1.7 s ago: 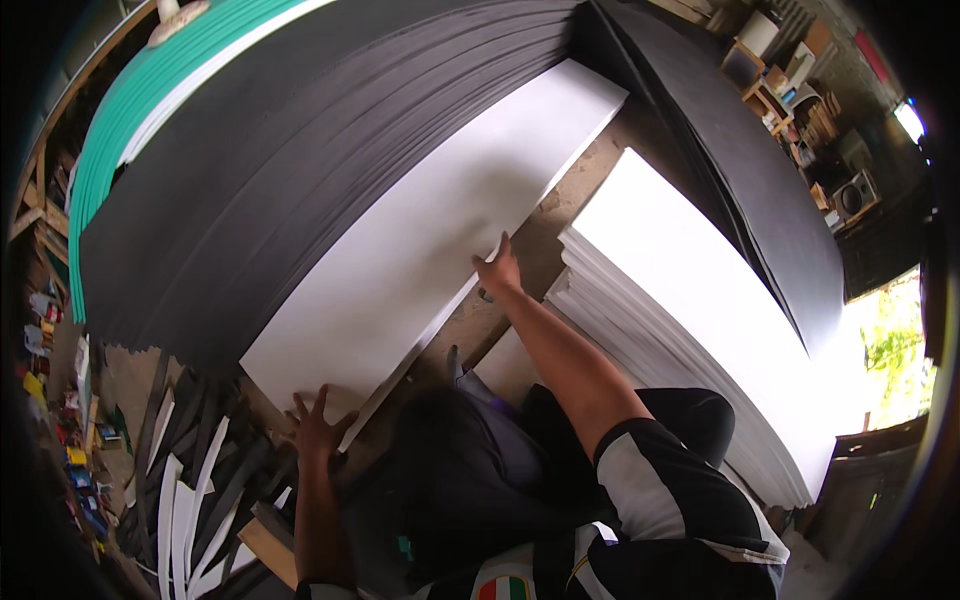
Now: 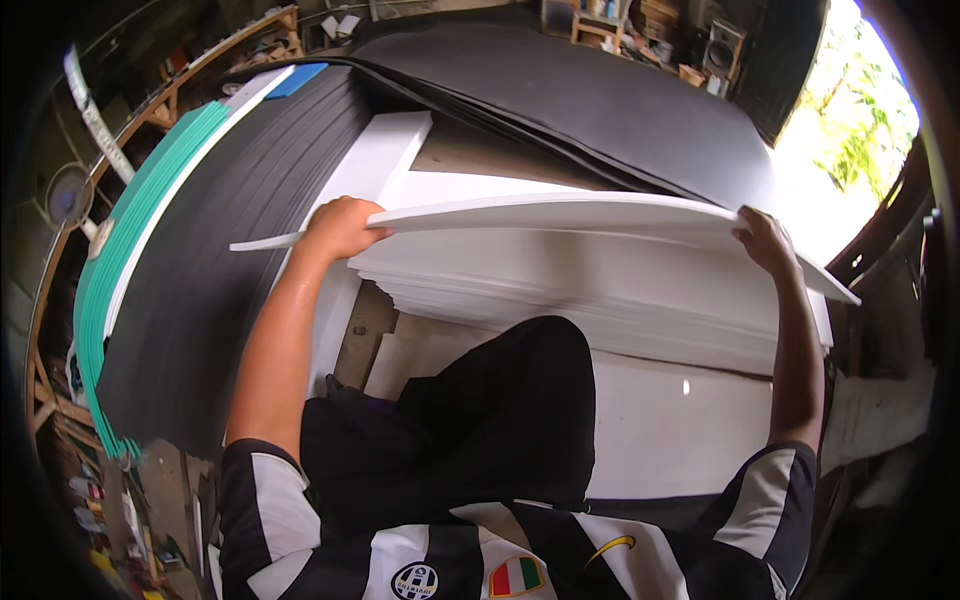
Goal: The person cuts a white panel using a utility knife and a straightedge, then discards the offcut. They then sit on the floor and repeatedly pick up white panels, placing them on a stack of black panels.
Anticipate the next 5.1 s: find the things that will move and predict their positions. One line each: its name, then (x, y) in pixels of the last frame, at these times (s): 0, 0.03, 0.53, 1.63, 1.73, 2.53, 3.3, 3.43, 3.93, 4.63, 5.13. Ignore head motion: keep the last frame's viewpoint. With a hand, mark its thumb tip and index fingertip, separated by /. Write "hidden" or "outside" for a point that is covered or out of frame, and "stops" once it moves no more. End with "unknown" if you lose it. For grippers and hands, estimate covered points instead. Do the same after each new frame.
long white foam panel: (562, 219) (560, 218) (391, 266) (270, 325) (270, 318) (259, 343) (259, 334) (259, 326) (271, 365) stops
long white foam panel: (502, 186) (502, 186) (502, 186) (502, 186) (502, 186) (502, 186) (502, 186) (502, 186) (502, 186) (603, 224) (643, 232)
left hand: (385, 234)/(385, 222) (384, 234)/(384, 222) (254, 369)/(253, 347) (290, 450)/(278, 426) (291, 448)/(279, 424) (320, 445)/(292, 424) (328, 448)/(297, 432) (317, 440)/(295, 434) (357, 324)/(342, 310) (509, 261)/(518, 231) (441, 227)/(445, 210)
right hand: (738, 233)/(742, 219) (734, 235)/(736, 218) (626, 188)/(611, 171) (332, 335)/(310, 328) (332, 329)/(311, 320) (358, 308)/(329, 317) (353, 337)/(329, 329) (347, 346)/(325, 332) (447, 284)/(442, 237) (565, 267)/(565, 244) (715, 276)/(707, 259)

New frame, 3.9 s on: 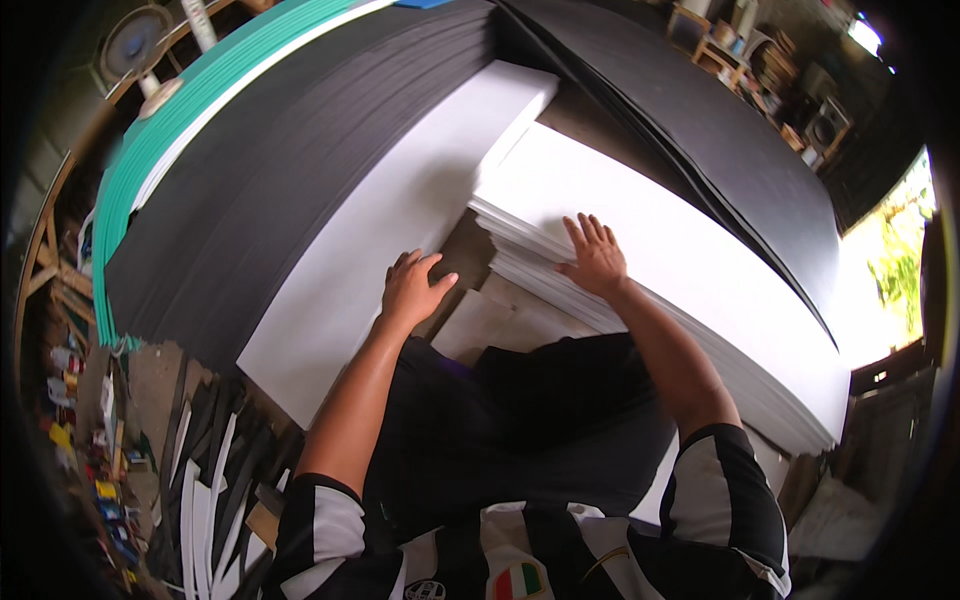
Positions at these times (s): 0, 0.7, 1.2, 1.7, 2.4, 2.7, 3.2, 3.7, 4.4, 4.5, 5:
long white foam panel: (675, 262) (722, 270) (756, 294) (777, 242) (702, 144) (483, 158) (322, 246) (350, 248) (358, 216) (358, 218) (330, 263)
left hand: (453, 279)/(436, 258) (625, 266)/(643, 241) (597, 214)/(602, 198) (601, 171)/(590, 154) (332, 226)/(369, 171) (241, 390)/(239, 343) (270, 462)/(257, 426) (316, 423)/(310, 391) (336, 373)/(328, 346) (334, 385)/(325, 358) (358, 363)/(350, 334)
right hand: (558, 268)/(568, 218) (675, 293)/(682, 271) (785, 350)/(785, 332) (815, 296)/(817, 276) (799, 181)/(780, 145) (623, 114)/(590, 94) (428, 196)/(397, 186) (430, 261)/(409, 244) (428, 242)/(410, 223) (435, 239)/(416, 220) (448, 247)/(413, 242)

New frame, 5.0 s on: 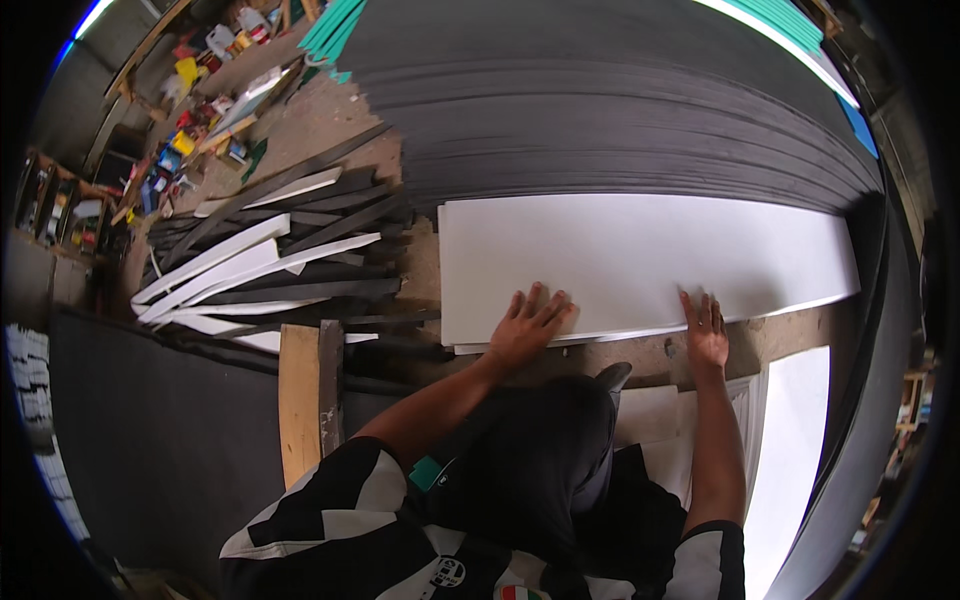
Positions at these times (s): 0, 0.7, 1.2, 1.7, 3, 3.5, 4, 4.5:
long white foam panel: (653, 265) (661, 257) (729, 280) (832, 443) stops
long white foam panel: (792, 457) (792, 457) (792, 457) (792, 457) outside outside (758, 598) hidden
left hand: (545, 329)/(569, 304) (539, 350)/(548, 308) (548, 326)/(544, 284) (719, 451)/(749, 423) (789, 557)/(800, 542) (797, 556)/(808, 537) (789, 543)/(802, 527) (823, 542)/(840, 534)
right hand: (695, 327)/(684, 294) (648, 339)/(658, 298) (637, 320)/(653, 282) (719, 496)/(765, 474) outside outside outside unknown

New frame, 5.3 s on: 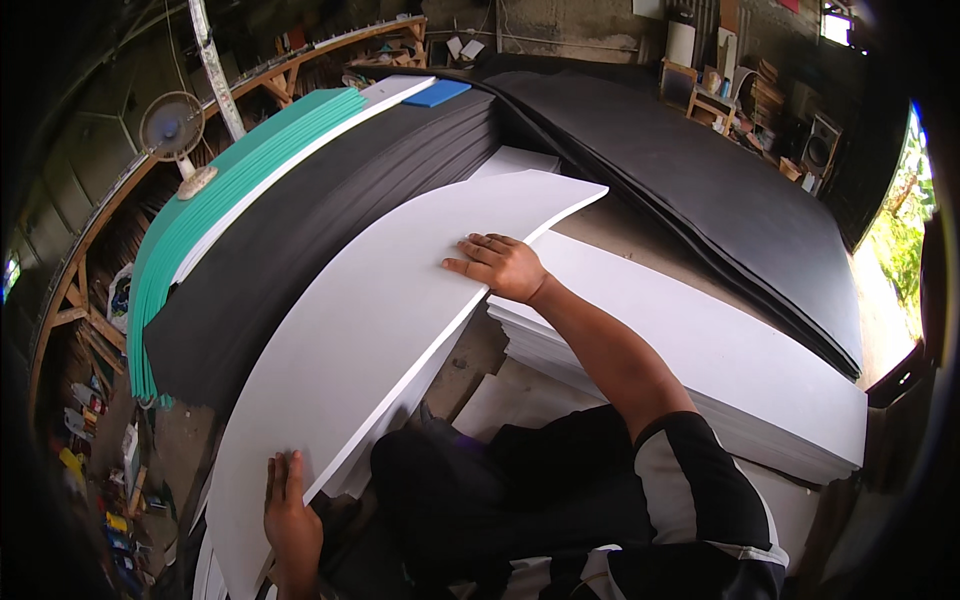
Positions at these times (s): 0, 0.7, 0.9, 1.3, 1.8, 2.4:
long white foam panel: (367, 322) (391, 326) (392, 325) (401, 343) (398, 346) (402, 333)
left hand: (295, 502)/(295, 456) (380, 398)/(381, 369) (379, 426)/(372, 395) (399, 434)/(380, 402) (408, 427)/(393, 399) (399, 425)/(384, 404)
right hand: (481, 270)/(448, 260) (445, 323)/(424, 305) (452, 311)/(432, 297) (487, 294)/(458, 276) (468, 319)/(433, 312) (449, 329)/(421, 314)

